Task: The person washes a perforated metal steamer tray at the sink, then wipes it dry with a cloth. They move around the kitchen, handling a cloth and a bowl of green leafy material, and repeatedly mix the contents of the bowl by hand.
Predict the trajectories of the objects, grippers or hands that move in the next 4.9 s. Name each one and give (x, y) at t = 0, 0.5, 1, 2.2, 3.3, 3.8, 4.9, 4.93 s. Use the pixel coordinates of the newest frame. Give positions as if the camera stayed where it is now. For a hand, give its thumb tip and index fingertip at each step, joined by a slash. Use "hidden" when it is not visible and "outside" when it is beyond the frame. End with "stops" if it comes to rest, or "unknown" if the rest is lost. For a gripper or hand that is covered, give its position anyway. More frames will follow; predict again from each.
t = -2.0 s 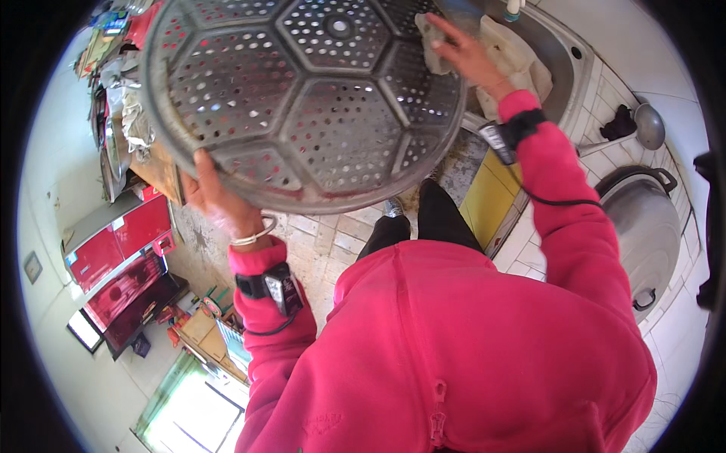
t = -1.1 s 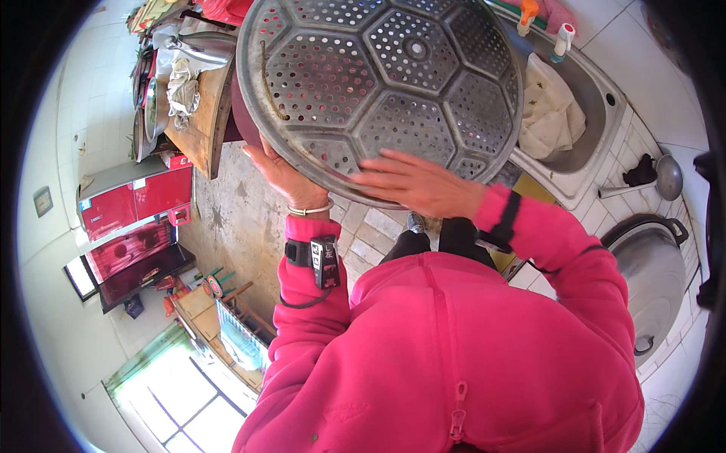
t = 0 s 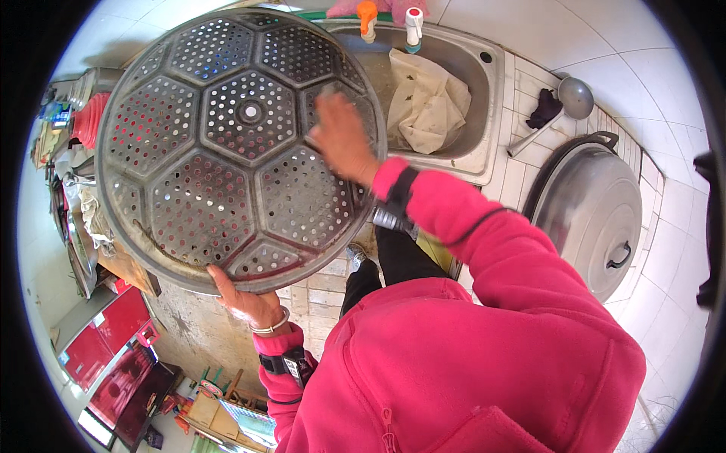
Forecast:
perforated metal steamer tray: (245, 130) (228, 149) (193, 158) (340, 177) (250, 182) (266, 182) (313, 177) (312, 179)
small grey scrubbing rag: (327, 97) hidden hidden hidden (399, 88) (395, 99) (298, 57) (320, 55)
left hand: (209, 270)/(207, 250) (162, 316)/(158, 289) (153, 365)/(128, 335) (274, 257)/(265, 240) (150, 314)/(156, 284) (153, 303)/(161, 275) (199, 272)/(200, 258) (199, 275)/(201, 260)
right hand: (315, 129)/(319, 99) (394, 114)/(399, 91) (518, 48)/(450, 53) (461, 187)/(453, 180) (403, 87)/(398, 76) (395, 99)/(391, 90) (293, 77)/(297, 73) (310, 78)/(313, 71)

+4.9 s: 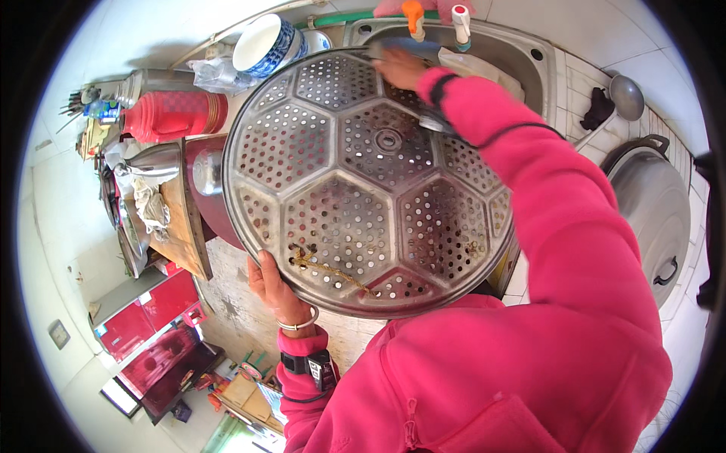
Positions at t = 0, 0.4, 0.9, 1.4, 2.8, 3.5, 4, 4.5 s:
perforated metal steamer tray: (377, 168) (335, 185) (299, 209) (298, 209) (279, 301) (322, 361) (284, 362) (243, 333)
cream-white steamer cloth: (488, 74) (488, 74) (464, 106) (461, 94) (442, 55) (442, 55) hidden hidden
left hand: (260, 253)/(262, 240) (222, 292)/(227, 276) (200, 324)/(202, 302) (198, 325)/(202, 304) (257, 394)/(256, 385) (310, 400)/(316, 400) (270, 398)/(278, 399) (230, 367)/(238, 372)
right hand: (370, 72)/(373, 66) (470, 104)/(467, 80) (459, 89)/(460, 82) (474, 110)/(465, 92) (451, 58)/(445, 50) (259, 161)/(241, 155) (195, 197)/(185, 196) (164, 193)/(165, 192)

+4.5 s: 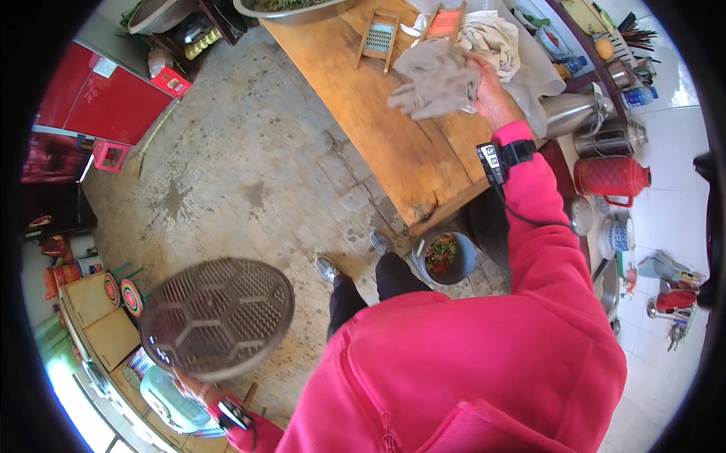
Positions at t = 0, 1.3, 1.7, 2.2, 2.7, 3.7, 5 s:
perforated metal steamer tray: (218, 315) (169, 276) (140, 353) (160, 350) (122, 205) (83, 252) (68, 230)
grey-beige drying cloth: (436, 79) (404, 212) (357, 180) (260, 119) (60, 271) (149, 303) (212, 239)
left hand: (172, 366)/(173, 370) (135, 334)/(132, 328) (143, 392)/(153, 392) (154, 381)/(164, 386) (113, 337)/(111, 328) (73, 370)/(73, 356) (120, 345)/(117, 336)
right hand: (459, 62)/(449, 55) (400, 221)/(395, 214) (367, 167)/(362, 165) (278, 133)/(264, 132) (88, 250)/(64, 249) (176, 283)/(153, 285) (194, 207)/(197, 209)

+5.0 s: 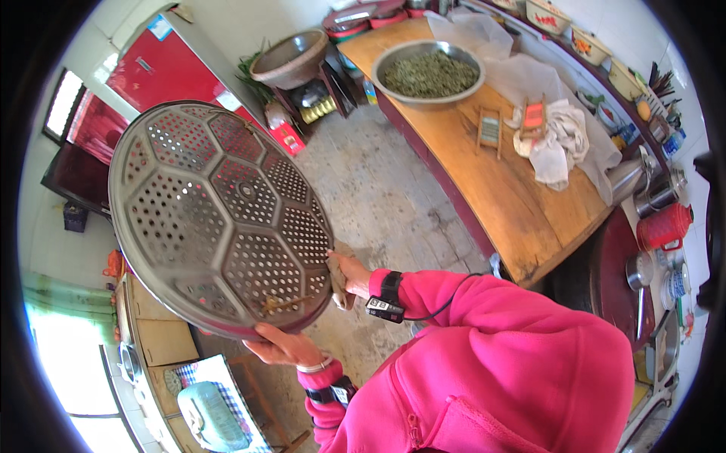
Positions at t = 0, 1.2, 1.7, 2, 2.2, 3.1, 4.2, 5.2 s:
perforated metal steamer tray: (230, 210) (256, 122) (259, 48) (256, 48) (279, 59) (301, 97) stops
grey-beige drying cloth: (340, 277) (327, 98) (346, 53) (292, 67) (303, 75) (314, 88) (304, 61) (271, 132)
left hand: (249, 328)/(243, 321) (198, 165)/(206, 158) (233, 125)/(235, 129) (210, 84)/(229, 68) (255, 90)/(256, 87) (270, 131)/(279, 131) (262, 131)/(266, 132) (258, 129)/(266, 129)
right hand: (331, 245)/(330, 249) (327, 87)/(321, 79) (303, 49)/(304, 45) (279, 55)/(272, 50) (290, 66)/(282, 64) (298, 74)/(296, 72) (301, 60)/(293, 58) (267, 113)/(264, 113)

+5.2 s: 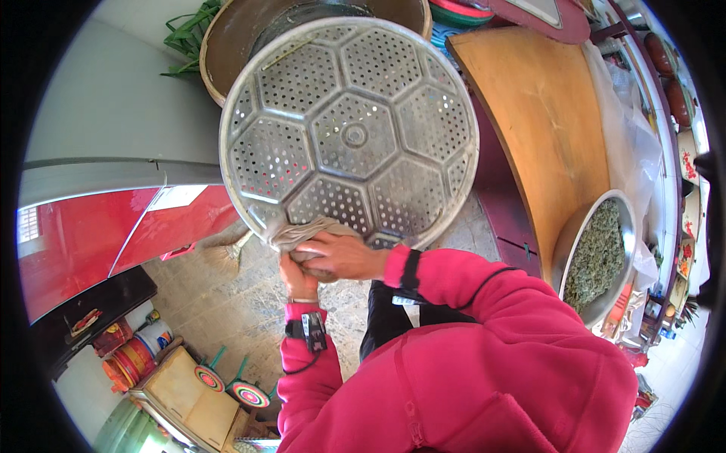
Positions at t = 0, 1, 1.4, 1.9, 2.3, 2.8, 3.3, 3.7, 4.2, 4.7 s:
perforated metal steamer tray: (352, 136) (343, 119) (339, 60) (295, 11) (260, 52) (220, 74) (207, 57) (266, 25) (351, 18) outside
grey-beige drying cloth: (304, 238) (361, 224) (549, 117) (553, 160) stops
white bowl in plastic bag: outside outside outside outside outside outside outside (513, 120) (552, 107) (552, 107)
left hand: (278, 244)/(290, 231) (243, 223)/(265, 196) (187, 172)/(208, 146) (162, 102)/(176, 82) (204, 122)/(161, 123) (157, 109)/(134, 124) (146, 133)/(123, 143) (168, 117)/(138, 116) (199, 56)/(203, 41) (203, 38)/(213, 28)
right hand: (314, 244)/(303, 240) (420, 260)/(403, 251) (566, 133)/(565, 112) (543, 44)/(535, 35) outside outside (486, 37)/(477, 34) (514, 146)/(510, 144) (583, 66)/(569, 46) outside

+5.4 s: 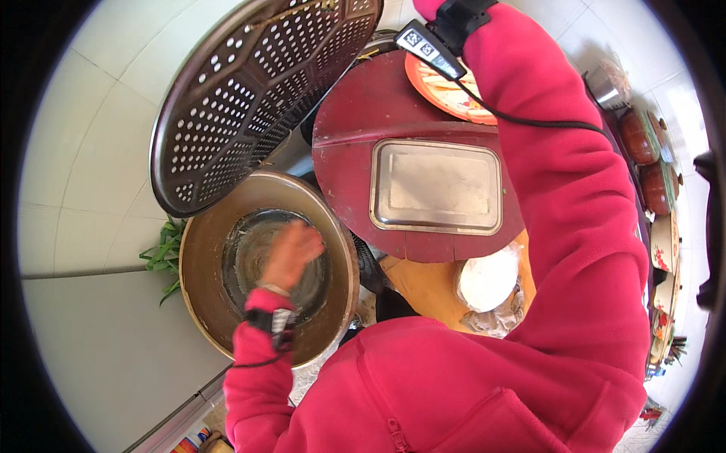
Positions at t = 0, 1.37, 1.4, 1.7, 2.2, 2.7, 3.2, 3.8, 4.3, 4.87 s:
perforated metal steamer tray: (259, 96) (344, 79) (343, 79) (342, 75) (343, 76) (393, 62) stops
grey-beige drying cloth: (499, 317) (499, 317) (499, 317) (499, 317) (499, 317) (499, 317) (499, 317) (499, 317) (499, 317) (514, 287)
large round dark red wooden lid: (417, 156) (397, 169) (397, 168) (400, 171) (398, 172) (424, 172) (406, 190) (289, 250) (277, 243) (318, 251)
rectangular steel tray: (436, 187) (446, 219) (446, 220) (447, 222) (446, 224) (449, 223) (432, 239) (296, 299) (273, 281) (308, 299)
orange plate of scallions: (451, 91) (411, 93) (410, 93) (411, 92) (417, 92) (452, 86) (435, 104) (271, 171) (258, 158) (281, 167)
left hand: (290, 222)/(300, 216) (381, 268)/(375, 258) (381, 268)/(375, 258) (382, 268)/(377, 259) (380, 267)/(375, 260) (379, 267)/(373, 253) (359, 290)/(351, 275) (248, 351)/(242, 339) (230, 338)/(229, 327) (297, 175)/(287, 160)
right hand: outside (365, 24)/(364, 22) (364, 23)/(364, 22) (366, 17)/(372, 15) (370, 20)/(374, 20) (560, 150)/(559, 160) (535, 174)/(530, 181) (392, 205)/(395, 207) (406, 238)/(410, 225) (517, 293)/(525, 282)

